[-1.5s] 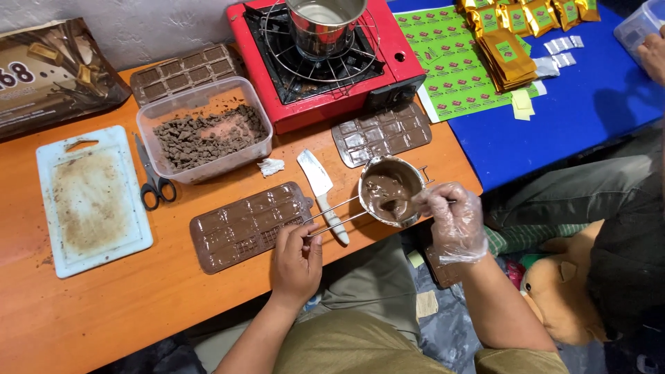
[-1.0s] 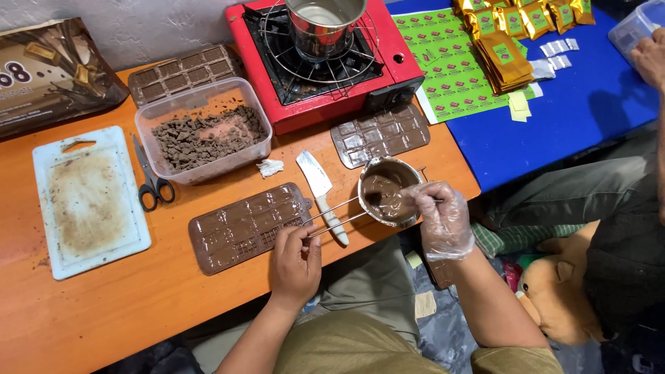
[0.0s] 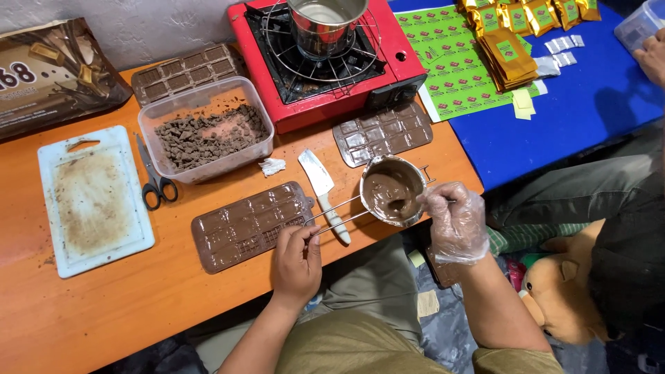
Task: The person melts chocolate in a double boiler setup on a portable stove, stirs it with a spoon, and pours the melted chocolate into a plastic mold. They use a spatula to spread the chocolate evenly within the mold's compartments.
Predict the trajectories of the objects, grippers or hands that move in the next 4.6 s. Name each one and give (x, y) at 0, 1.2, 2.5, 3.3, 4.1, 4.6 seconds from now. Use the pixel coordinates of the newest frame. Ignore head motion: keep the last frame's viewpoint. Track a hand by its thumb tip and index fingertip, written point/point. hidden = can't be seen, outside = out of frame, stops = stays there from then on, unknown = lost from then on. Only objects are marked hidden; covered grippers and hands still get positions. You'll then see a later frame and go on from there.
chocolate-coated metal spoon: (409, 202) (402, 207) (397, 189) (402, 191) stops
right hand: (431, 190)/(428, 202) (419, 197)/(417, 204) (407, 192)/(407, 194) (414, 190)/(415, 192) (418, 190)/(420, 192) (409, 196)/(407, 192)

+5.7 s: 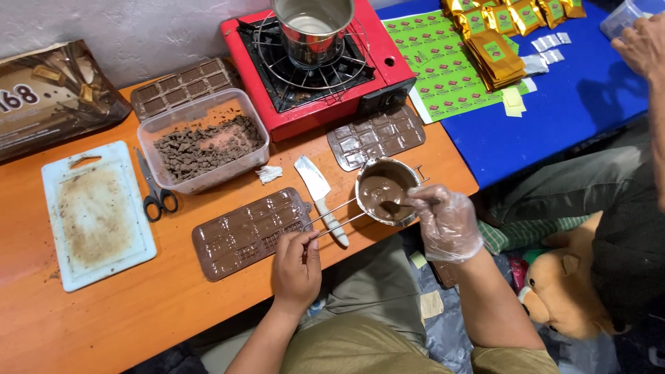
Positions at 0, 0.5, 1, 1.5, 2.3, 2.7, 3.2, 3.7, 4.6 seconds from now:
small steel melting pot with wire handle: (388, 192) (389, 191) (399, 179) (407, 77) outside outside (307, 1) stops
chocolate-coated metal spoon: (402, 203) (401, 198) (420, 186) (449, 86) outside outside (334, 3) (329, 15) outside
left hand: (312, 241)/(315, 234) (343, 238)/(324, 202) (344, 211)/(328, 213) (323, 124)/(300, 127) (249, 8)/(236, 11) (251, 22)/(237, 23) (243, 40)/outside (349, 234)/(340, 228) (143, 162)/(130, 137)
right hand: (414, 197)/(408, 196) (415, 197)/(408, 195) (436, 187)/(429, 186) (469, 109)/(471, 107) outside outside outside (344, 13)/(334, 1) outside

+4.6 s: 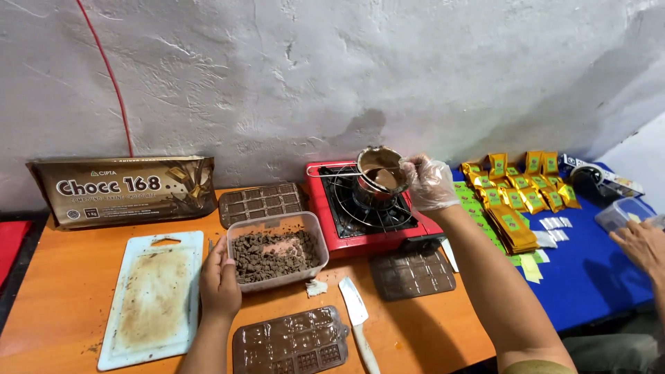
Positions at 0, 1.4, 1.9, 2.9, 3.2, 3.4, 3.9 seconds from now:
chocolate-coated metal spoon: (395, 169) (392, 188) (394, 186) (387, 183) (396, 185) (387, 180) (398, 179)
left hand: (228, 259)/(223, 236) (228, 263)/(220, 236) (229, 263)/(220, 237) (225, 265)/(219, 259) stops
right hand: (406, 163)/(404, 167) (410, 188)/(405, 186) (412, 189)/(405, 183) (407, 192)/(398, 181) (414, 191)/(406, 185) (408, 192)/(399, 180) (410, 188)/(406, 181)

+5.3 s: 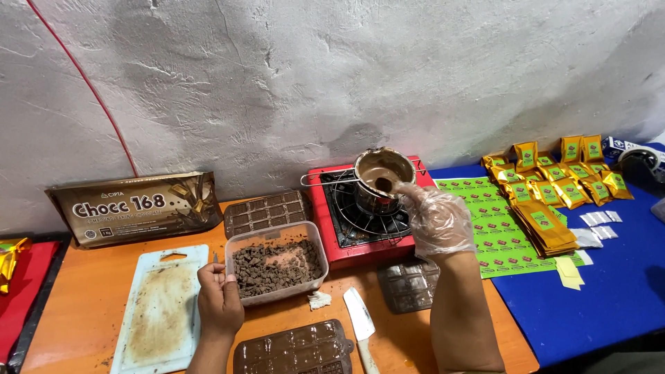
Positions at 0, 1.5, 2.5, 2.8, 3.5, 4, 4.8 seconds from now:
chocolate-coated metal spoon: (393, 187) (395, 190) (401, 186) (391, 189) (397, 174) (402, 182) (389, 189)
right hand: (411, 199)/(396, 191) (415, 188)/(407, 184) (420, 183)/(410, 179) (408, 187)/(402, 185) (423, 184)/(406, 180) (424, 186)/(409, 180) (407, 190)/(400, 186)

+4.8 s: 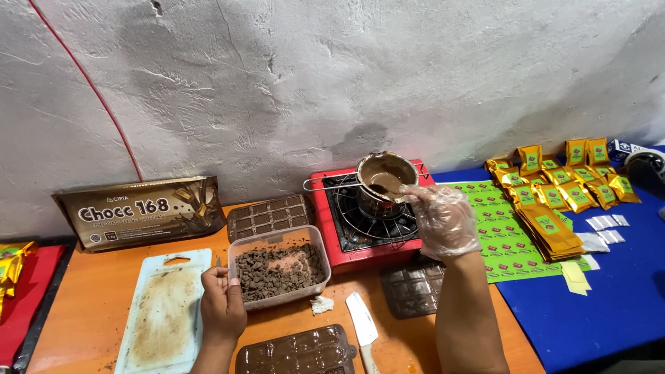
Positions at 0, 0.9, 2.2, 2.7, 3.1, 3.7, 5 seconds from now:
chocolate-coated metal spoon: (392, 193) (398, 193) (395, 194) (397, 192) (392, 190) (406, 192) (396, 190)
right hand: (410, 194)/(403, 191) (431, 199)/(412, 187) (411, 198)/(406, 191) (415, 195)/(409, 188) (410, 193)/(402, 187) (420, 187)/(414, 187) (415, 188)/(406, 187)

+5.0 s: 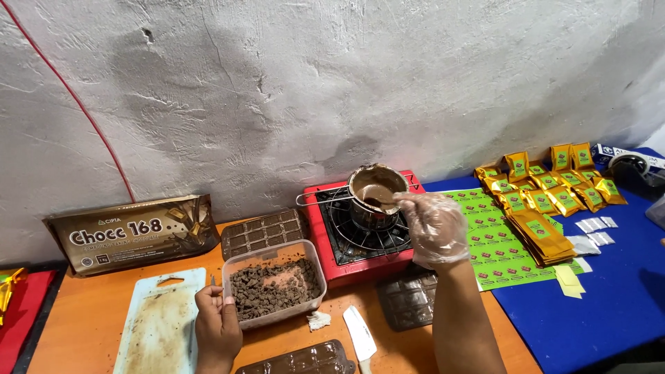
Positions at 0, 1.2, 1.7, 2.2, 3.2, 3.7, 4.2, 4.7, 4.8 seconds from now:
chocolate-coated metal spoon: (387, 203) (399, 196) (397, 194) (396, 193) (393, 194) (392, 194) (392, 194) (392, 193) (382, 197)

